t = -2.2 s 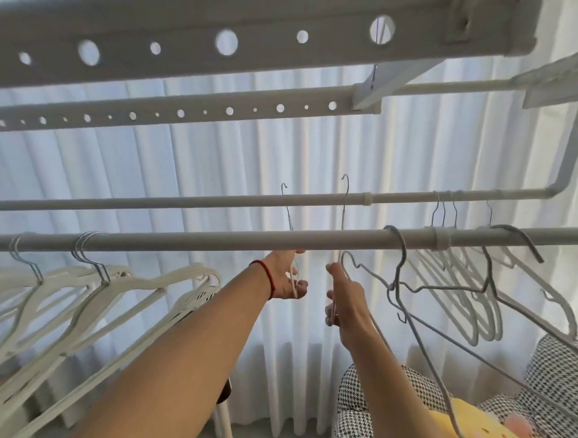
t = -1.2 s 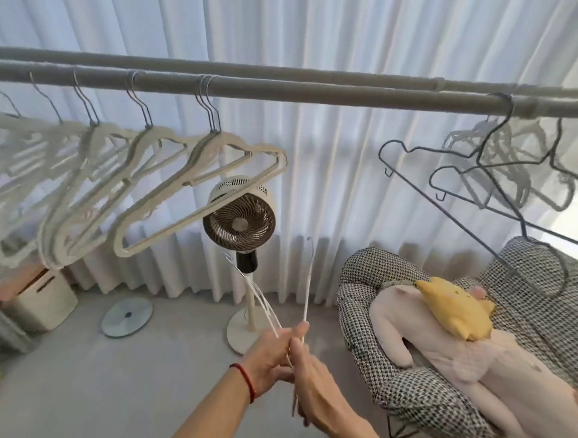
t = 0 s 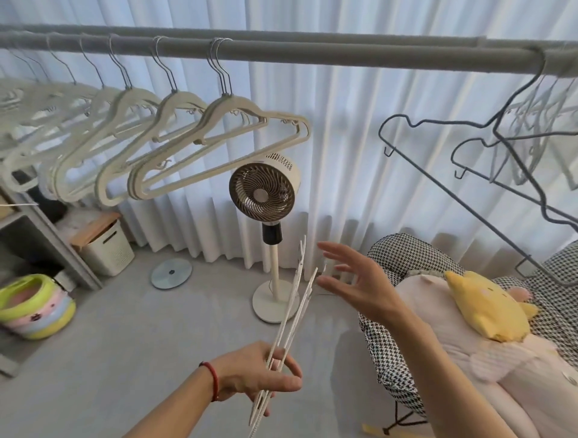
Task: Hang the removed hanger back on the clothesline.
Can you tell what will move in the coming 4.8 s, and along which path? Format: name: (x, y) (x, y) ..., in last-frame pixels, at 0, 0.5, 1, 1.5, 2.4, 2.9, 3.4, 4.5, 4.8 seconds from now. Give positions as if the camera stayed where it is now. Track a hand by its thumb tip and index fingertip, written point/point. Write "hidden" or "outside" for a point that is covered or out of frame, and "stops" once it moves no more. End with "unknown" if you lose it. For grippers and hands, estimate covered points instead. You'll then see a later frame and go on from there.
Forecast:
white plastic hanger: (283, 325) (275, 330) (258, 322) (259, 289) (247, 261) (250, 292) (335, 311) (336, 185) (338, 164)
white plastic hanger: (287, 348) (278, 353) (263, 341) (264, 325) (288, 164) (271, 166) stops
left hand: (303, 385)/(298, 377) (292, 396)/(288, 382) (242, 375)/(257, 367) (257, 336)/(267, 341) (266, 264)/(259, 282) (231, 306)/(239, 305) (273, 294)/(268, 287) (297, 160)/(313, 150) (414, 149)/(427, 133)
right hand: (315, 280)/(316, 241) (297, 276)/(297, 254) (326, 314)/(326, 260) (327, 279)/(341, 261) (263, 99)/(280, 131) (320, 180)/(319, 199) (369, 301)/(373, 316) (323, 142)/(318, 156) (497, 176)/(536, 147)

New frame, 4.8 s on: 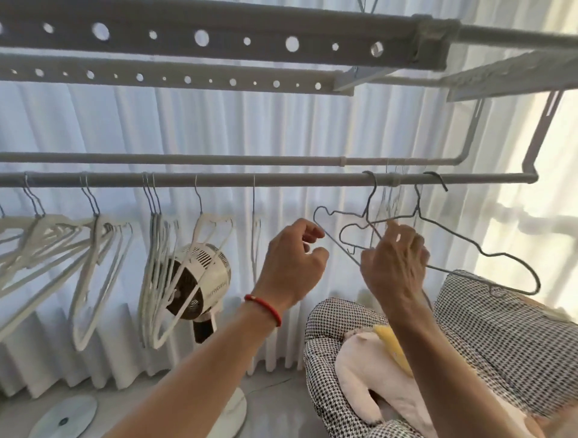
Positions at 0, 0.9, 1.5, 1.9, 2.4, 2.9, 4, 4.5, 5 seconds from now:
gray wire hanger: (370, 248) (335, 265) (339, 273) (321, 308) outside outside outside outside outside
gray wire hanger: (433, 248) (436, 250) (410, 242) (410, 313) outside outside outside outside outside
left hand: (318, 247)/(324, 235) (355, 240)/(338, 246) (365, 247)/(339, 244) (341, 293)/(334, 286) outside outside outside outside outside
right hand: (376, 252)/(390, 230) (448, 240)/(454, 232) (420, 219)/(419, 225) (402, 289)/(407, 294) (396, 422)/(444, 419) outside outside outside outside

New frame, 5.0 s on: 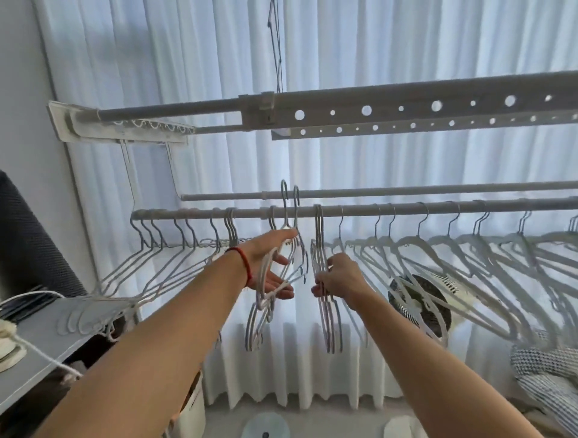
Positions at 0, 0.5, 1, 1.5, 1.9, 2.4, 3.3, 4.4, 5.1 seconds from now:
gray wire hanger: (274, 271) (287, 288) hidden hidden hidden hidden hidden hidden hidden
gray wire hanger: (284, 275) (299, 289) hidden hidden hidden hidden hidden hidden hidden
left hand: (304, 236)/(292, 268) (310, 269)/(286, 271) outside outside outside outside outside outside outside
right hand: (326, 279)/(326, 276) (349, 294)/(348, 268) outside outside outside outside outside outside outside

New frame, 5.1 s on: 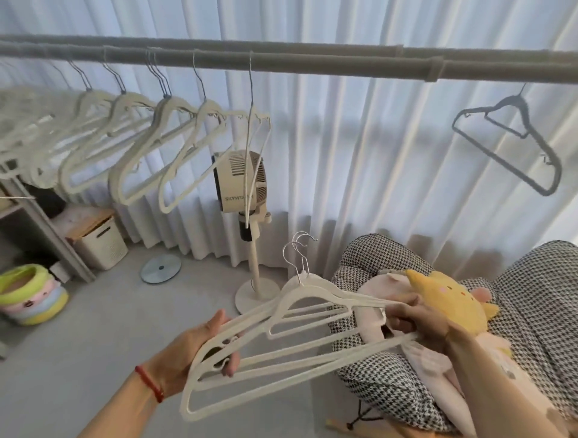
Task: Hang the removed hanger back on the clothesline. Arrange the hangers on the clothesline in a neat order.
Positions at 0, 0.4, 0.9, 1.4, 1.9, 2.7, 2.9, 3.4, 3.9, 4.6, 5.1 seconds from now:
white plastic hanger: (271, 334) (283, 303) (292, 212) (308, 163) (315, 168) stops
pair of white plastic hangers: (303, 343) (308, 311) (314, 219) (329, 177) (344, 183) (348, 174) stops
white plastic hanger: (510, 143) (510, 143) (510, 143) (510, 143) (510, 143) (514, 125) (504, 125) (479, 246) (414, 355) (196, 388) (176, 183)
left hand: (227, 310)/(246, 343) (266, 295)/(281, 308) (327, 188)/(332, 196) (349, 144)/(352, 158) (337, 171)/(322, 160) (479, 159)/(473, 140) (482, 162)/(476, 144) (444, 230)/(423, 203) (380, 344)/(386, 350) (204, 335)/(191, 366) (189, 148)/(182, 155)
right hand: (382, 310)/(388, 319) (377, 265)/(374, 269) (342, 140)/(330, 162) (349, 122)/(342, 135) (377, 139)/(368, 146) (539, 147)/(528, 146) (540, 135)/(522, 138) (540, 200)/(549, 215) (521, 292)/(516, 317) (312, 292)/(305, 286) (236, 219)/(214, 215)

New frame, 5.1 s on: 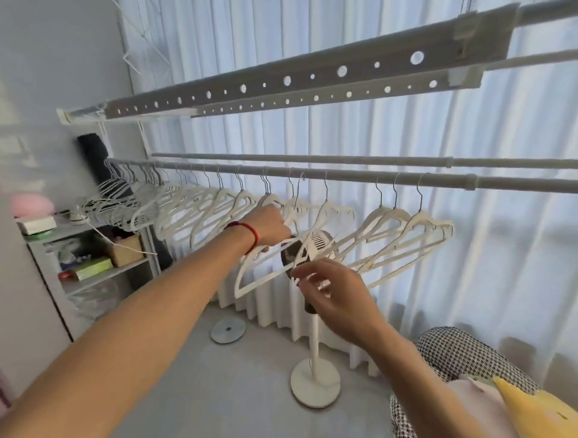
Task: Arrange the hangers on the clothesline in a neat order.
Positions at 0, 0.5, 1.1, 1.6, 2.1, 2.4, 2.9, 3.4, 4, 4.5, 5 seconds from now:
white plastic hanger: (271, 253) (272, 241) (247, 208) hidden hidden hidden hidden hidden hidden hidden hidden
left hand: (281, 232)/(277, 236) (294, 214)/(289, 218) (200, 211)/(206, 207) (70, 221)/(77, 216) (58, 211)/(63, 208) (70, 196)/(72, 191) (94, 183)/(99, 179) (95, 185)/(96, 179) (91, 182)/(93, 177) (106, 185)/(108, 190) (105, 184)/(97, 188)
right hand: (305, 281)/(292, 276) (281, 244)/(272, 238) (197, 215)/(191, 207) (85, 222)/(84, 217) (68, 209)/(67, 199) (75, 193)/(75, 184) (88, 182)/(105, 178) (103, 189)/(101, 182) (94, 180)/(104, 181) (102, 182)/(101, 186) (101, 178)/(106, 183)

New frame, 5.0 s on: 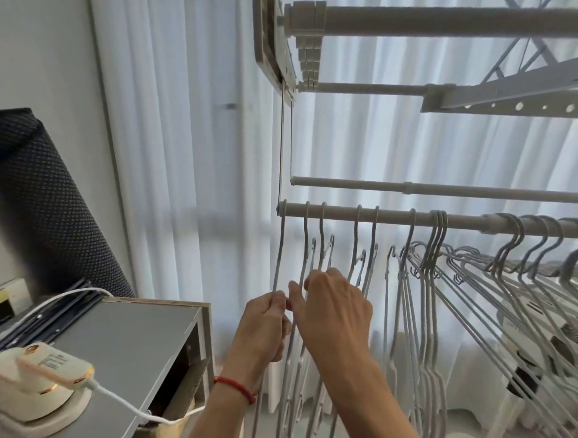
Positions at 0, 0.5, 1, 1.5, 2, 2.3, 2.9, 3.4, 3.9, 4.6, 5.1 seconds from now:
gray wire hanger: (273, 303) (277, 302) (286, 306) (289, 308) (282, 309) (291, 311) (314, 300) stops
gray wire hanger: (298, 307) (298, 306) (310, 311) (304, 313) (305, 315) (308, 316) (354, 286) stops
gray wire hanger: (319, 271) (317, 301) (328, 307) (330, 309) (323, 310) (326, 312) (337, 347) stops
gray wire hanger: (353, 271) (353, 271) (353, 271) (353, 271) (353, 271) (353, 271) (364, 304) (354, 312) stops
gray wire hanger: (368, 280) (368, 280) (368, 280) (368, 280) (368, 280) (368, 280) (375, 309) (374, 313) (381, 313) stops
left hand: (280, 288)/(296, 314) (286, 289)/(292, 303) (307, 295)/(297, 296) (311, 300)/(301, 295) (310, 303)/(302, 296) (310, 297)/(294, 293) (374, 285)/(368, 256) (364, 240)/(355, 247) (362, 222)/(352, 233) (357, 223)/(350, 235) (361, 227)/(349, 232)
right hand: (293, 275)/(304, 288) (308, 268)/(313, 279) (326, 288)/(326, 292) (329, 292)/(327, 297) (323, 293)/(321, 293) (320, 279)/(329, 276) (378, 293)/(375, 286) (371, 288)/(365, 287) (380, 283)/(375, 279) (385, 285)/(381, 284) (379, 285)/(375, 282)

